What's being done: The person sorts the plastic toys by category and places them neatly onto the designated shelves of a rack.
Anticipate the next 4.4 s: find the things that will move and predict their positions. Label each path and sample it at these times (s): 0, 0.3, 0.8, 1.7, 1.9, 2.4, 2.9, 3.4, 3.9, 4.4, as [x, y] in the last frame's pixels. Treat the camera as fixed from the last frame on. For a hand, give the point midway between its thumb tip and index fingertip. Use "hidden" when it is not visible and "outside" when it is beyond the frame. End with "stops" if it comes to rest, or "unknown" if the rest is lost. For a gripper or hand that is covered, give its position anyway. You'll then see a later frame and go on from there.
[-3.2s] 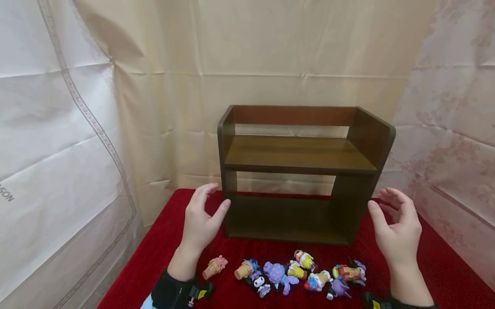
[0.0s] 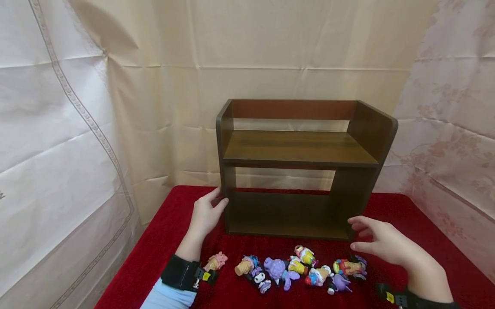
green alien ice cream cone figurine: [346, 268] [346, 268] [346, 268] [342, 267] [341, 267] [341, 263] [341, 243] [343, 228] [348, 215] [353, 210]
right hand: [351, 235] [347, 246] [342, 258] [340, 266] [341, 265] [340, 263] [340, 243] [341, 224] [347, 215] [354, 209]

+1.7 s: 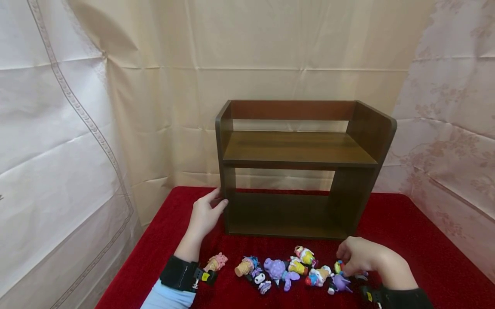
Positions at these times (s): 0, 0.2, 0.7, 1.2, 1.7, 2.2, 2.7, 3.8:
green alien ice cream cone figurine: [342, 267] [341, 267] [341, 264] [341, 244] [343, 228] [348, 215] [352, 210] [349, 209]
right hand: [340, 266] [341, 266] [340, 264] [340, 244] [341, 224] [346, 215] [353, 209] [352, 210]

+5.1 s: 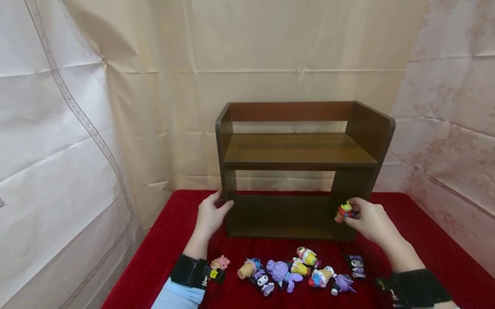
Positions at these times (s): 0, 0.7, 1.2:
green alien ice cream cone figurine: [344, 212] [336, 215] [334, 218]
right hand: [347, 212] [338, 214] [335, 218]

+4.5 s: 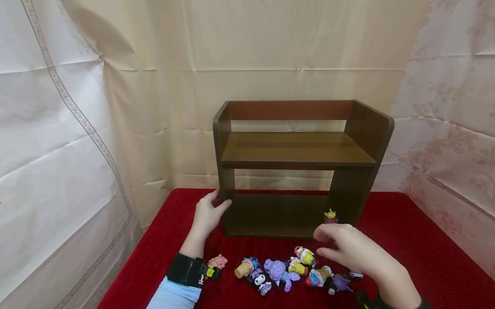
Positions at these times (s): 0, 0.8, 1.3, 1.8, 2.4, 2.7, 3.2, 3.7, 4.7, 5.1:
blue and white ice cream cone figurine with red cherry: [318, 276] [318, 276] [314, 279] [315, 279] [314, 280] [313, 280] [312, 278] [312, 270] [315, 236] [318, 225]
right hand: [315, 248] [316, 272] [315, 278] [314, 281] [313, 284] [313, 283] [312, 283] [312, 277] [312, 240] [315, 228]

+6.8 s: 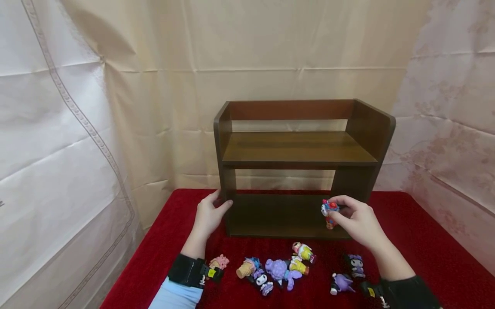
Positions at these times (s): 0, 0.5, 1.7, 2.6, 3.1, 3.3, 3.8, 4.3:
blue and white ice cream cone figurine with red cherry: [330, 209] [323, 211] [311, 221] stops
right hand: [329, 208] [323, 209] [309, 219] [309, 216] [312, 208] [311, 204] [308, 217] [310, 219]

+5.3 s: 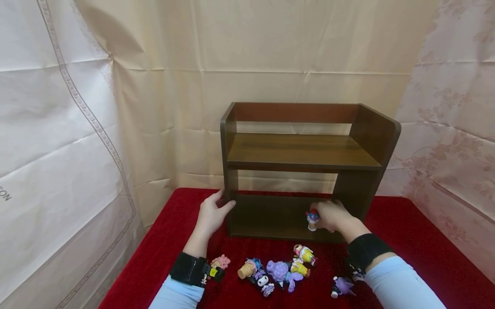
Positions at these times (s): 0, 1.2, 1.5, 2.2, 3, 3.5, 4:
right hand: [313, 220] [313, 207] [312, 208] [315, 210] [312, 217] [310, 230] [302, 238]

